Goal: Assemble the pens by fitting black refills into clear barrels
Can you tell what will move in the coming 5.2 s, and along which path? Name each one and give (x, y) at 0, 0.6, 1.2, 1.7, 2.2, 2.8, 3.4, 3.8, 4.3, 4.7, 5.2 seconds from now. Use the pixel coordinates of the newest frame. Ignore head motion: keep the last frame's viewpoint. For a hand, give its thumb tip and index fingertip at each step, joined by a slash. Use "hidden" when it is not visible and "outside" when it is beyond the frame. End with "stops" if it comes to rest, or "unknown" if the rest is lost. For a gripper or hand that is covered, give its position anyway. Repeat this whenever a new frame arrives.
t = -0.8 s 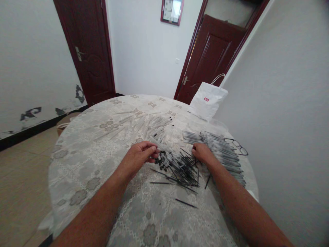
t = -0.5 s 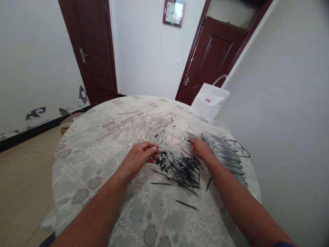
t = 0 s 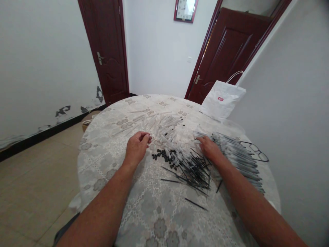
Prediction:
left hand: (149, 135)/(150, 135) (154, 141)/(154, 138) (154, 142)/(156, 137) (165, 148)/(171, 142) (170, 148)/(174, 146) (172, 143)/(174, 138) (172, 141)/(168, 133) (172, 142)/(172, 137) (172, 138)/(173, 141) (171, 138)/(171, 142) (167, 136)/(168, 140)
right hand: (201, 144)/(197, 139) (202, 153)/(197, 150) (197, 155)/(190, 150) (194, 160)/(186, 155) (192, 162)/(184, 160) (190, 165)/(182, 163) (189, 162)/(183, 160) (192, 160)/(185, 157) (194, 156)/(188, 153) (194, 155)/(190, 152) (194, 155)/(188, 150)

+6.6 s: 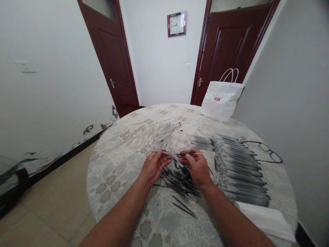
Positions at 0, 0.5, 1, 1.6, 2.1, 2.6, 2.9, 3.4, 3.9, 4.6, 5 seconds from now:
clear pen barrel: (164, 152) (166, 154) (165, 155) (150, 147) (146, 145) (145, 146) (145, 146) (144, 146) (144, 147) (157, 153) (159, 154)
black pen refill: (183, 154) (178, 155) (171, 156) hidden hidden hidden hidden hidden hidden hidden hidden
left hand: (162, 150)/(165, 152) (163, 152)/(167, 153) (164, 154)/(168, 154) (149, 146)/(153, 147) (144, 145)/(148, 145) (144, 145)/(147, 146) (144, 145)/(147, 146) (144, 145)/(147, 146) (145, 145)/(148, 147) (160, 152)/(163, 152) (162, 153)/(165, 153)
right hand: (186, 154)/(188, 153) (182, 158)/(182, 156) (187, 152)/(179, 146) (185, 161)/(184, 161) (174, 160)/(171, 159) (172, 159)/(171, 159) (170, 160)/(171, 159) (169, 162)/(170, 160) (172, 156)/(172, 156) (174, 159)/(175, 157) (174, 159)/(174, 158)

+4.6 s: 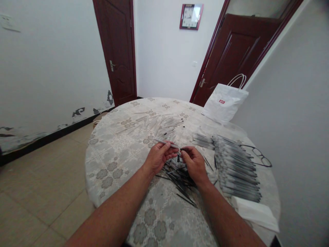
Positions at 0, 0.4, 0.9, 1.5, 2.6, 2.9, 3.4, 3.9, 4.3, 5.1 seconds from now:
clear pen barrel: (167, 144) (168, 145) (167, 146) (167, 146) (168, 146) (170, 146) (171, 146) stops
left hand: (171, 144)/(173, 144) (172, 145)/(174, 145) (174, 147)/(174, 146) (173, 146)/(175, 146) (175, 148)/(176, 148) (174, 147)/(176, 147) (174, 147)/(176, 147) (174, 147)/(176, 147) (172, 144)/(174, 147) (159, 145)/(158, 145)
right hand: (183, 152)/(183, 151) (182, 153)/(182, 151) (182, 153)/(182, 151) (183, 153)/(183, 150) (184, 155)/(182, 156) (184, 155)/(183, 154) (184, 155)/(182, 154) (182, 155)/(180, 156) (185, 154)/(185, 162) (190, 154)/(189, 157)

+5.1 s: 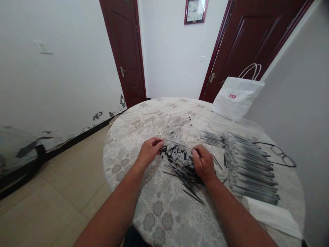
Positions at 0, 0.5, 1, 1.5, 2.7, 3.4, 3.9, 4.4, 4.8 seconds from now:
small black end cap: hidden hidden hidden hidden (166, 149) (164, 145) (167, 143) (165, 141) (163, 140)
left hand: (164, 143)/(164, 143) (158, 153)/(161, 148) (158, 153)/(158, 152) (162, 144)/(162, 143) (168, 153)/(170, 146) (163, 143)/(160, 140) (165, 143)/(164, 140) stops
right hand: (194, 151)/(193, 154) (196, 149)/(193, 152) (193, 152)/(190, 147) (193, 151)/(192, 149) (198, 149)/(198, 147) (194, 151)/(194, 149) (192, 151)/(192, 150) (189, 154)/(186, 150) (187, 153)/(183, 149)

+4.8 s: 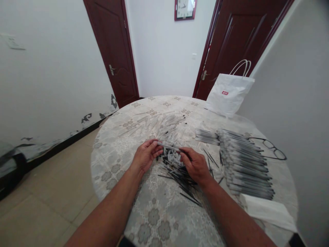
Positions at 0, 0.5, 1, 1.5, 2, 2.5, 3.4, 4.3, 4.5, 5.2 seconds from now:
clear pen barrel: (170, 146) (169, 147) (172, 146) (173, 152) (207, 139) (202, 137) (206, 143) stops
black pen refill: hidden hidden hidden hidden hidden hidden hidden (209, 155) (205, 154) (201, 157)
left hand: (158, 143)/(158, 141) (158, 143)/(158, 141) (159, 143)/(160, 141) (170, 151)/(170, 147) (162, 144)/(161, 143) (162, 145)/(162, 144) (162, 151)/(164, 148) (162, 151)/(163, 148) (162, 150)/(164, 148) (163, 153)/(167, 152)
right hand: (182, 155)/(178, 150) (180, 150)/(180, 152) (182, 149)/(181, 154) (178, 156)/(176, 155) (207, 141)/(205, 142) (196, 140)/(195, 139) (190, 149)/(188, 149) (212, 159)/(213, 158) (208, 160)/(210, 159) (200, 158)/(199, 158)

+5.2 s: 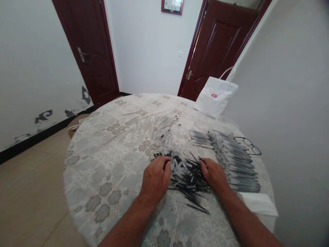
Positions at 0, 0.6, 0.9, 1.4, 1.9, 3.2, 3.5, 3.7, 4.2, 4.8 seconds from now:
black pen refill: (202, 161) (196, 149) (198, 150) (206, 149) (204, 146) (189, 159) (187, 157) (186, 157) (190, 162) (196, 176)
clear pen barrel: hidden hidden hidden (177, 131) (184, 140) (170, 153) (170, 154) (170, 154) (174, 160) (189, 173)
left hand: (169, 164)/(173, 162) (165, 156)/(166, 155) (175, 143)/(175, 141) (179, 138)/(179, 138) (191, 148)/(189, 150) (174, 155)/(170, 152) (175, 156)/(172, 153) (175, 156)/(172, 153) (182, 161)/(178, 158) (198, 180)/(198, 176)
right hand: (201, 163)/(199, 162) (195, 154)/(197, 162) (197, 154)/(197, 159) (206, 152)/(201, 148) (205, 152)/(202, 145) (198, 163)/(193, 160) (198, 162)/(194, 160) (197, 162)/(194, 161) (198, 168)/(192, 164) (204, 174)/(187, 169)

